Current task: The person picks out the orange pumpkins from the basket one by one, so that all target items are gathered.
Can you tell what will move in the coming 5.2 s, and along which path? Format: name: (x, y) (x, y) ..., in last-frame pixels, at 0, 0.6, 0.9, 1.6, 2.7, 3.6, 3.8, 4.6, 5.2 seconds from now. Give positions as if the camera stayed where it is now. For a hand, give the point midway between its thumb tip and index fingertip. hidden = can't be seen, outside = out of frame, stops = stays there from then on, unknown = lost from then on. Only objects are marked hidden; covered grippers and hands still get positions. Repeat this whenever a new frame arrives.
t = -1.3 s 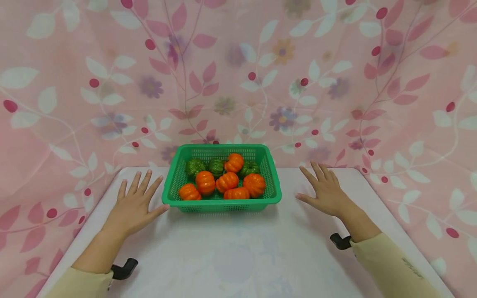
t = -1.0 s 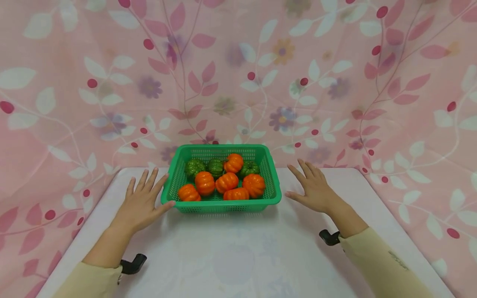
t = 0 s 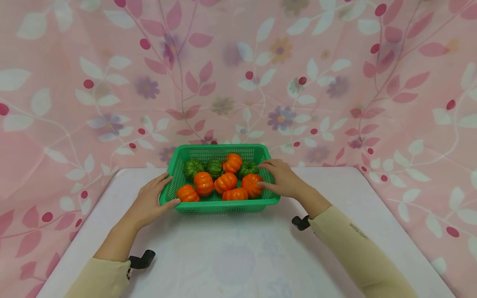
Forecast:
orange toy pumpkin: (252, 185) (252, 185) (252, 185) (256, 176) (303, 174) (304, 176) (303, 177) (298, 180) (297, 174)
right hand: (256, 177) (252, 181) (251, 183) (257, 174) (304, 172) (303, 172) (304, 170) (299, 176) (297, 174)

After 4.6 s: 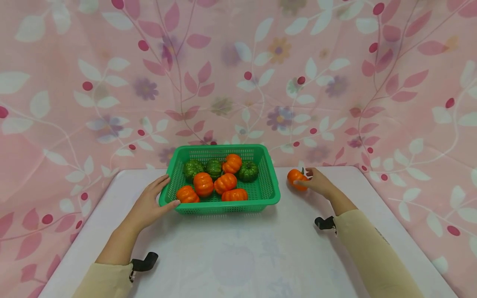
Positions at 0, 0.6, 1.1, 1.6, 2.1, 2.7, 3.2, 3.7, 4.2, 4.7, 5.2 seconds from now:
right hand: (299, 176) (297, 174) (294, 173) (293, 175) (294, 173) (291, 161) (262, 171) (240, 183) (234, 192) (234, 195) (235, 191)

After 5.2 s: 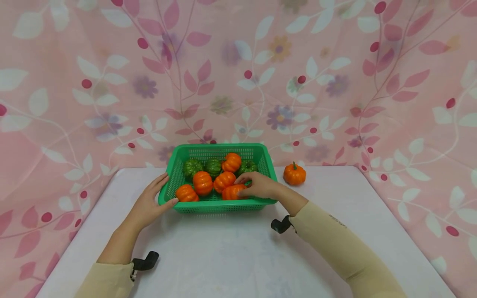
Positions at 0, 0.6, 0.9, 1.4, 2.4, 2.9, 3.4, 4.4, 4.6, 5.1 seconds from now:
orange toy pumpkin: (235, 193) (248, 176) (263, 170) (296, 160) (320, 175) stops
right hand: (234, 190) (250, 173) (266, 167) (298, 157) (320, 170) stops

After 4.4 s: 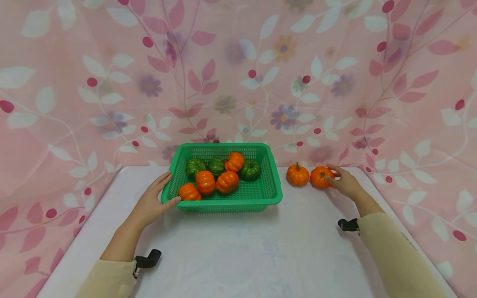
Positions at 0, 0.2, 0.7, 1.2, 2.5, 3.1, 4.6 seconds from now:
right hand: (325, 172) (326, 172) (326, 173) (325, 173) (288, 162) (244, 166) (225, 178)

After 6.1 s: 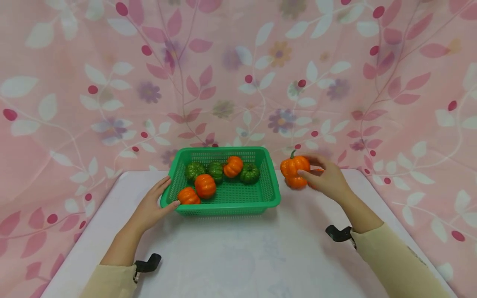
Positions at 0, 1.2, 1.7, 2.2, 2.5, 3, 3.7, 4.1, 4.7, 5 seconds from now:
orange toy pumpkin: (295, 167) (347, 175) (342, 179) (343, 180) (342, 180) (341, 181) stops
right hand: (300, 164) (353, 173) (350, 176) (352, 179) (352, 181) (353, 182) (337, 165) (311, 154) (259, 143) (241, 143)

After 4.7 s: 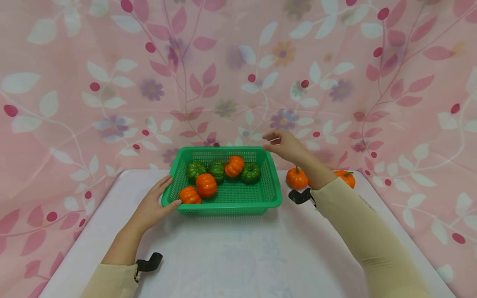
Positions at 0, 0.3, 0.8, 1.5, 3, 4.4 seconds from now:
orange toy pumpkin: (234, 166) (234, 166) (234, 166) (235, 167) (273, 161) (304, 199)
right hand: (262, 143) (244, 142) (235, 155) (234, 162) (277, 158) (312, 197)

